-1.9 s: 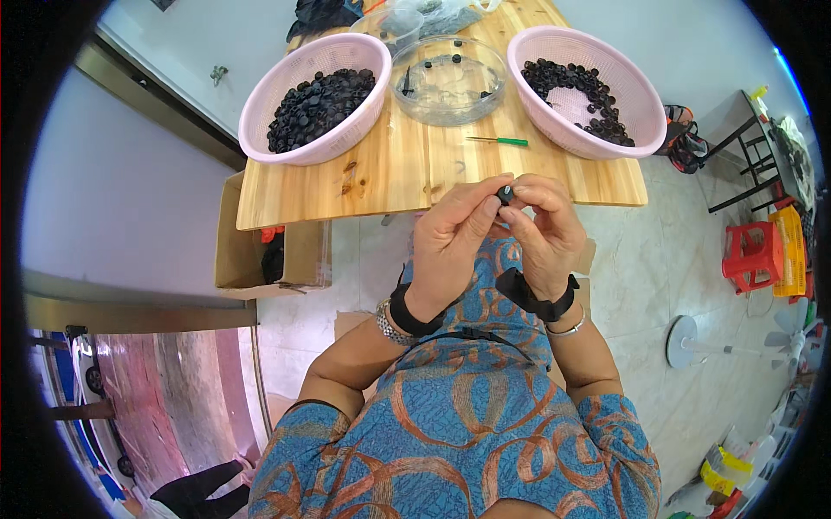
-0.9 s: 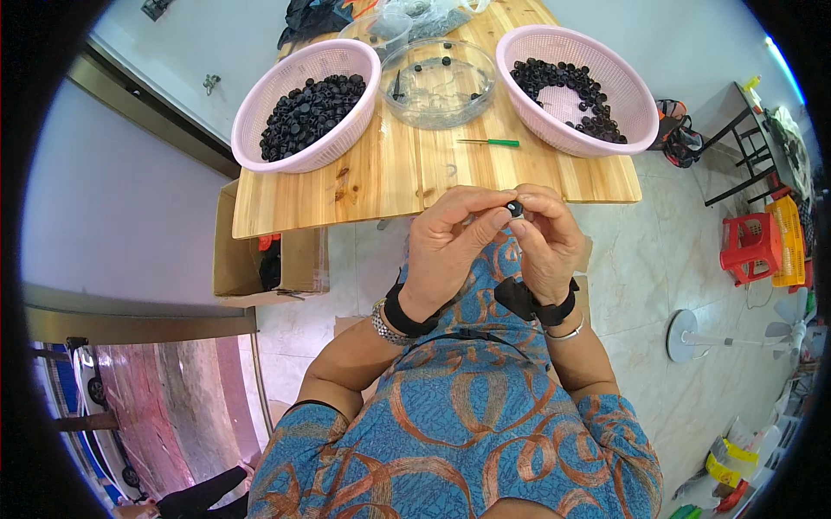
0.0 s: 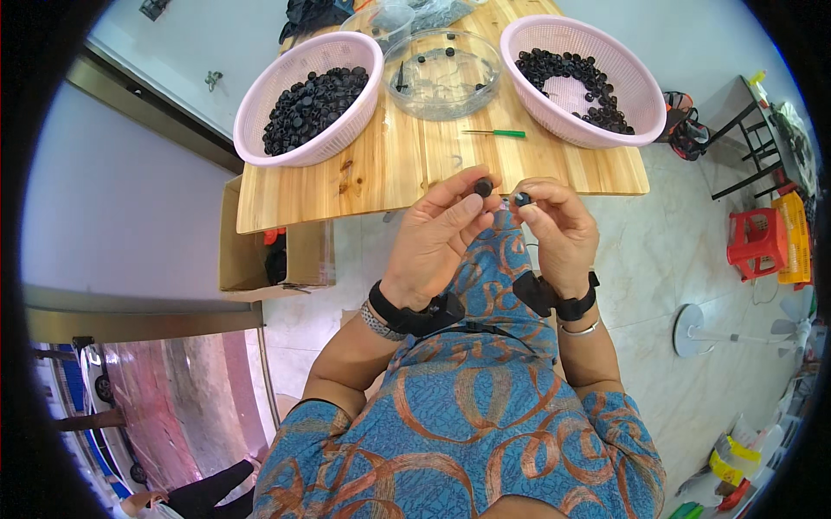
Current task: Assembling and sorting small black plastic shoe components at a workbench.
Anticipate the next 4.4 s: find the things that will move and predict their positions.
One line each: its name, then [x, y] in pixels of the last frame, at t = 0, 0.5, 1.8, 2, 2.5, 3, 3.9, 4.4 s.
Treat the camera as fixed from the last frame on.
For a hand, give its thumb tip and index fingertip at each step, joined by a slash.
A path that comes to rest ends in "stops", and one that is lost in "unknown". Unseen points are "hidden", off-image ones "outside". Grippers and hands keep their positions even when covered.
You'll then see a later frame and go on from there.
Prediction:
small black plastic plug: [522, 199] hidden [502, 199] [503, 199] [508, 198] [515, 198] hidden hidden
round black plastic cap: [483, 187] [478, 193] [484, 193] [486, 193] [489, 192] [501, 193] [508, 210] [503, 230]

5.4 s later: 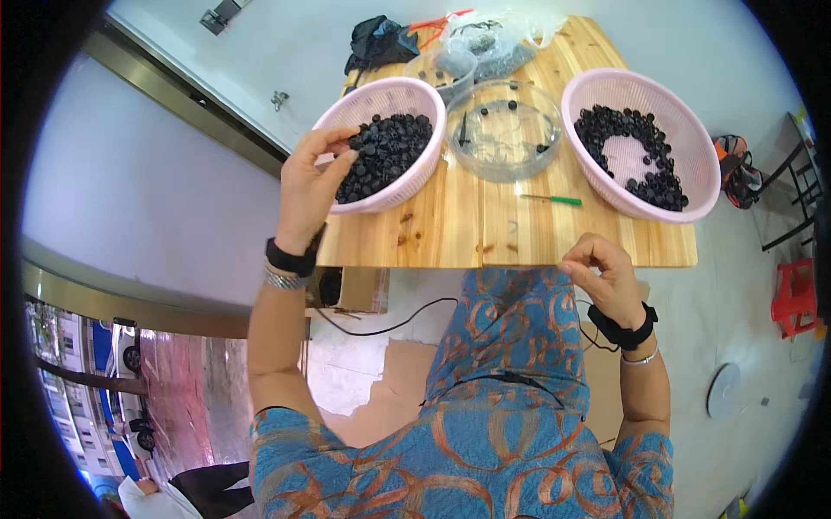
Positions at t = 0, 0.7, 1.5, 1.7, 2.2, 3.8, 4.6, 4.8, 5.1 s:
small black plastic plug: hidden hidden hidden hidden [422, 242] [497, 229] [513, 238] [515, 241] [517, 250]
left hand: [352, 155]/[355, 133] [486, 100]/[490, 96] [491, 95]/[494, 91] [479, 79]/[486, 76] [412, 245]/[425, 231] [486, 238]/[495, 216] [504, 248]/[509, 227] [506, 253]/[510, 231] [511, 256]/[517, 235]
right hand: [564, 267]/[572, 269] [554, 253]/[562, 252] [520, 165]/[532, 157] [513, 101]/[519, 101] [483, 149]/[474, 145] [531, 226]/[521, 211] [537, 246]/[533, 217] [538, 247]/[531, 224] [540, 263]/[521, 235]

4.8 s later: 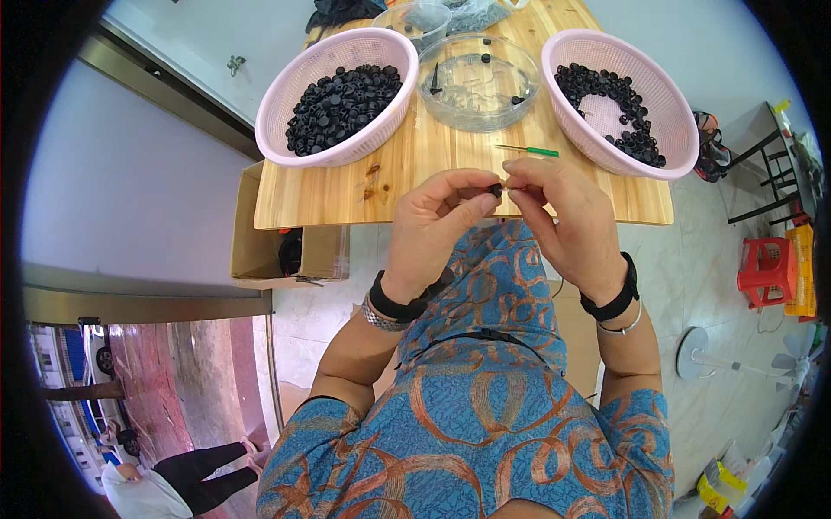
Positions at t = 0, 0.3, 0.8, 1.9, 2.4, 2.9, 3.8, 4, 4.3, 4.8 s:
small black plastic plug: [496, 189] [500, 198] [498, 187] [496, 195] [481, 199] [492, 190] [510, 213] [514, 215] [519, 222] [540, 221]
tiny metal spring: [504, 187] [502, 184] [499, 181] [496, 189] [480, 193] [494, 187] [510, 213] [514, 215] [521, 222] [540, 221]
round black plastic cap: hidden hidden hidden hidden hidden [506, 201] [510, 229] [511, 230] [515, 234] [498, 215]
left hand: [487, 201]/[491, 179] [493, 206]/[498, 183] [483, 191]/[496, 177] [483, 203]/[494, 184] [471, 205]/[479, 184] [480, 202]/[490, 179] [497, 220]/[505, 197] [499, 223]/[503, 205] [505, 229]/[509, 211] [485, 215]/[491, 201]
right hand: [523, 194]/[518, 169] [526, 211]/[507, 180] [634, 117]/[633, 111] [615, 143]/[610, 132] [605, 120]/[602, 114] [517, 219]/[516, 195] [522, 223]/[518, 208] [525, 224]/[522, 209] [527, 232]/[529, 210] [535, 238]/[543, 211]

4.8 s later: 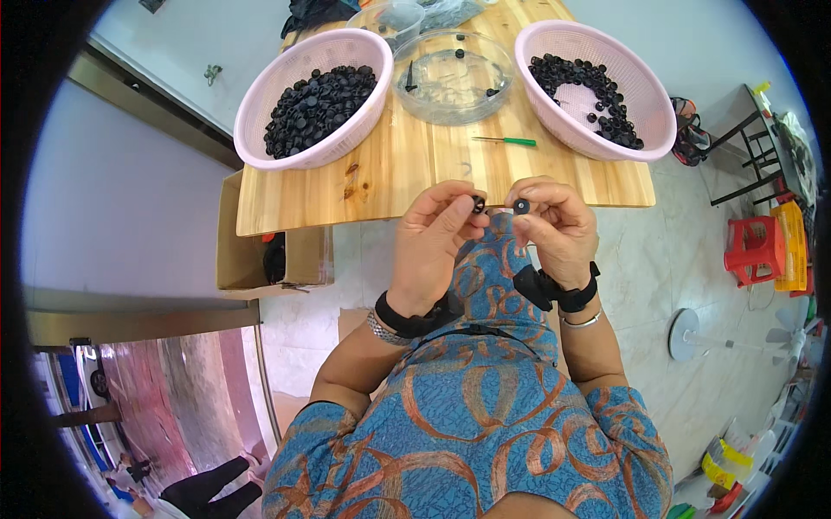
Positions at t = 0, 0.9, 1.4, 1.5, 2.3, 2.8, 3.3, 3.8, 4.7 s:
small black plastic plug: [521, 206] [514, 207] [493, 211] [492, 213] [501, 211] [505, 208] [510, 210] hidden hidden
tiny metal spring: [521, 206] [513, 204] [483, 207] [483, 207] hidden hidden hidden hidden hidden
round black plastic cap: [478, 204] [471, 193] [469, 199] [469, 199] [484, 201] [488, 200] [493, 202] [504, 214] [493, 220]
left hand: [465, 205]/[471, 191] [459, 204]/[465, 177] [450, 205]/[466, 185] [451, 205]/[467, 185] [464, 207]/[477, 186] [467, 207]/[480, 185] [473, 211]/[483, 186] [483, 221]/[493, 194] [473, 222]/[487, 204]
right hand: [517, 224]/[523, 197] [516, 221]/[520, 197] [493, 221]/[500, 198] [491, 223]/[498, 200] [501, 223]/[514, 207] [507, 220]/[516, 208] [514, 221]/[524, 211] [517, 230]/[529, 219] [504, 241]/[521, 230]

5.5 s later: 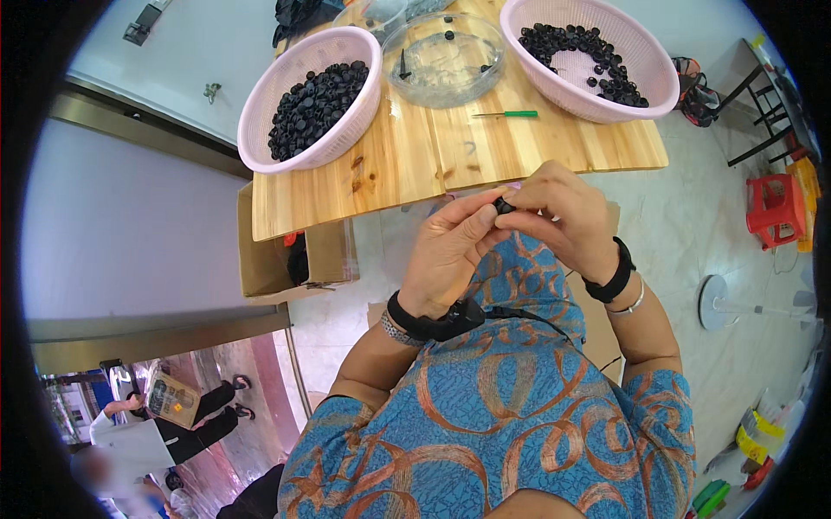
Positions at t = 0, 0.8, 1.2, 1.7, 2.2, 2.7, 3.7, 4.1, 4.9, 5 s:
round black plastic cap: [503, 205] [505, 215] [501, 199] [507, 201] [431, 157] hidden hidden hidden hidden hidden
left hand: [482, 209]/[497, 190] [484, 214]/[503, 199] [485, 210]/[495, 189] [509, 220]/[501, 188] [412, 160]/[425, 148] [283, 33]/[290, 20] [373, 40]/[371, 34] [374, 19]/[375, 17] [362, 172]/[383, 167] [357, 176]/[378, 168]
right hand: [510, 225]/[522, 199] [509, 237]/[524, 209] [503, 221]/[513, 190] [515, 212]/[528, 198] [498, 210]/[507, 170] [509, 189]/[517, 169] [512, 183]/[521, 175] [514, 170]/[521, 161] [443, 55]/[437, 58] [439, 58]/[433, 61]

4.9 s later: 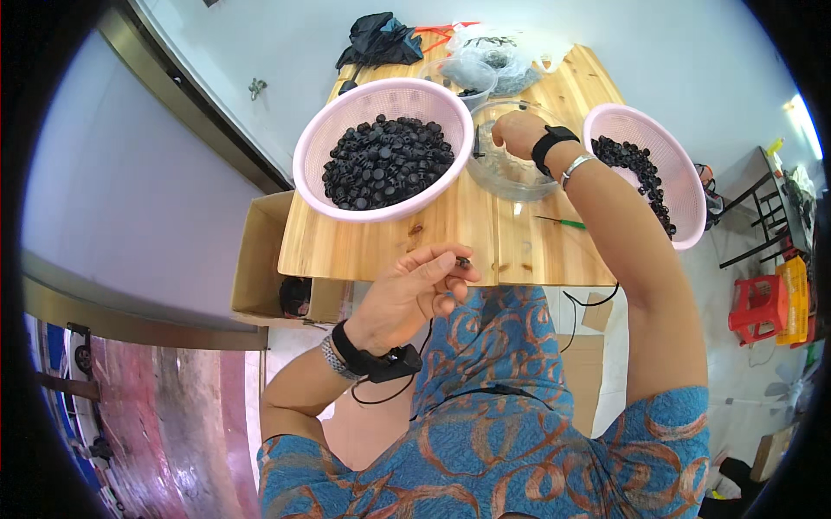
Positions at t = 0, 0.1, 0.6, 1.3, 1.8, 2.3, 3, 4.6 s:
small black plastic plug: [464, 262] [449, 259] [456, 237] [519, 257] [544, 269] [540, 286] [531, 268] [553, 306]
tiny metal spring: hidden hidden hidden [527, 256] [551, 266] [540, 282] [532, 263] [551, 305]
left hand: [448, 256]/[466, 256] [435, 256]/[454, 252] [442, 241]/[459, 231] [501, 263]/[518, 249] [529, 277]/[540, 259] [527, 286]/[537, 277] [518, 268]/[530, 261] [536, 306]/[552, 294]
right hand: [511, 142]/[505, 143] [507, 143]/[500, 145] [505, 141]/[504, 140] [542, 254]/[537, 249] [569, 279]/[569, 261] [652, 188]/[652, 186] [633, 176]/[632, 173] [554, 314]/[557, 296]

